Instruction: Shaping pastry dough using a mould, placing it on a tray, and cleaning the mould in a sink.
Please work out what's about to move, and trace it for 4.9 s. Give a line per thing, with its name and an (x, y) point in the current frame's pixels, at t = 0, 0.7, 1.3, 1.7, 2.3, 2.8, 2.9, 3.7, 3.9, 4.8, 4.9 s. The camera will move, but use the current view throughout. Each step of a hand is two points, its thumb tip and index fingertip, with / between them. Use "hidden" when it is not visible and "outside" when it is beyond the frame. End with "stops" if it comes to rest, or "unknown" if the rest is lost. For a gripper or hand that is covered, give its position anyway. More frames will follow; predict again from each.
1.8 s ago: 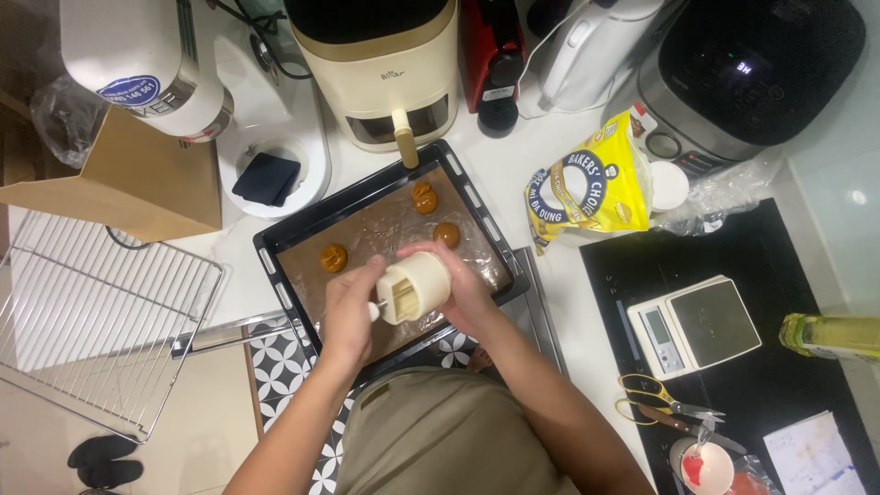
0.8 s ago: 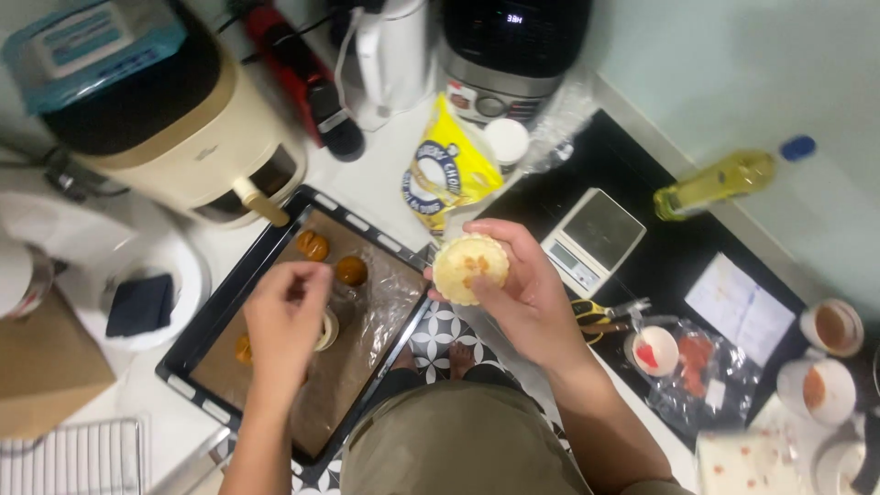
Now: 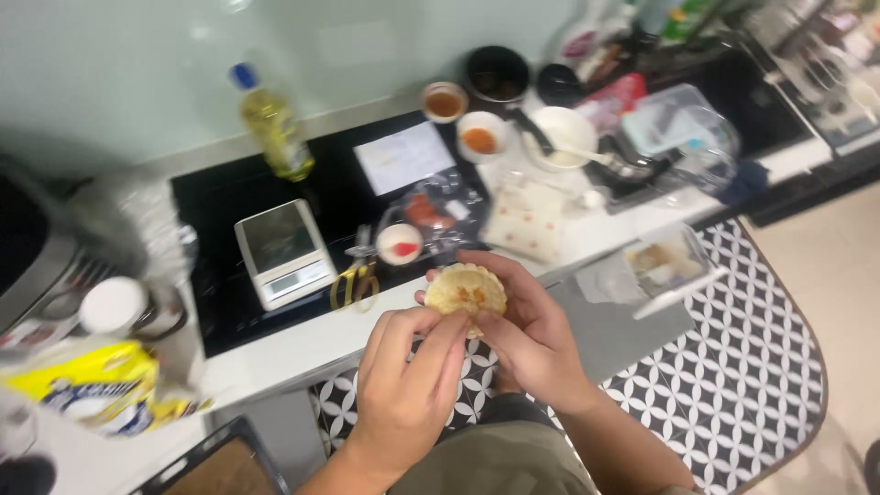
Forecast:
round scalloped mould stamp plate: (466, 297) (811, 224) outside outside (775, 95) (705, 73) (717, 62) (716, 64) (711, 74) (700, 90) (702, 89)
left hand: (459, 335)/(458, 309) (783, 185)/(772, 189) (738, 70)/(731, 63) (715, 77)/(698, 68) (778, 48)/(749, 60) (658, 61)/(648, 51) (637, 63)/(628, 49) (681, 54)/(672, 60) (707, 55)/(709, 48) outside outside
right hand: (479, 316)/(462, 258) (809, 220)/(798, 210) outside (878, 127)/(866, 117) (727, 78)/(716, 84) (702, 69)/(694, 64) (716, 62)/(706, 53) (715, 53)/(709, 51) (709, 54)/(707, 54) (698, 74)/(694, 77) (701, 73)/(694, 76)

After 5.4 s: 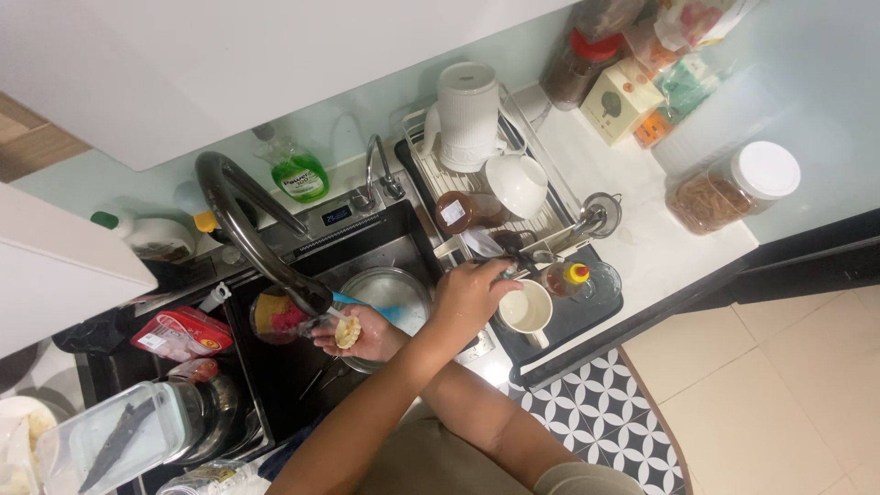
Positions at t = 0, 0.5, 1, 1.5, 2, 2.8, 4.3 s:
round scalloped mould stamp plate: (346, 331) (336, 327) (354, 314) (351, 323) (348, 325) (342, 323) (349, 330)
thin teal-handled cleaning tool: hidden hidden hidden hidden (367, 405) (369, 395) (337, 410)
left hand: (516, 280)/(509, 263) (431, 284)/(429, 278) (331, 391)/(326, 368) (372, 387)/(364, 375) (352, 361)/(329, 331) (357, 353)/(333, 328) (338, 343)/(340, 327)
right hand: (341, 313)/(327, 320) (334, 307)/(318, 316) (360, 286)/(329, 302) (355, 297)/(338, 306) (351, 300)/(329, 309) (344, 297)/(328, 310) (345, 306)/(327, 304)

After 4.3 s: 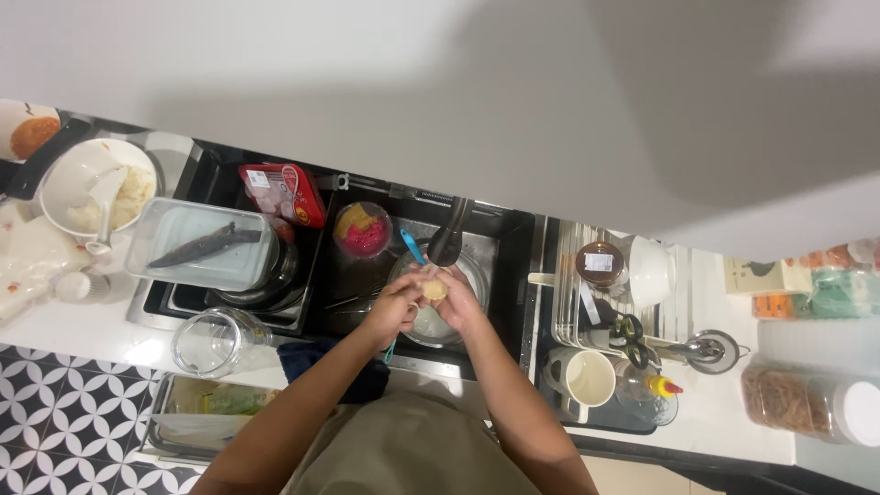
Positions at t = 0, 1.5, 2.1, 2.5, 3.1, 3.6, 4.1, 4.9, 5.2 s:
round scalloped mould stamp plate: (433, 289) (390, 293) (408, 293) (427, 295) (444, 268) (427, 266) hidden hidden (428, 287)
pink sponge: (364, 237) (364, 237) (364, 237) (364, 237) (367, 224) (370, 213) (386, 238) (408, 271) (417, 273)
left hand: (420, 294)/(428, 282) (659, 340)/(664, 341) (644, 383)/(645, 378) (634, 437)/(632, 396) (382, 217)/(376, 213) (381, 230)/(374, 233) (425, 274)/(414, 264) (422, 289)/(422, 288) (391, 287)/(394, 273)
right hand: (439, 267)/(424, 257) (389, 291)/(382, 288) (411, 284)/(405, 281) (427, 289)/(424, 275) (470, 243)/(432, 243) (443, 243)/(412, 243) (428, 256)/(407, 257) (425, 261)/(404, 266) (435, 262)/(414, 265)

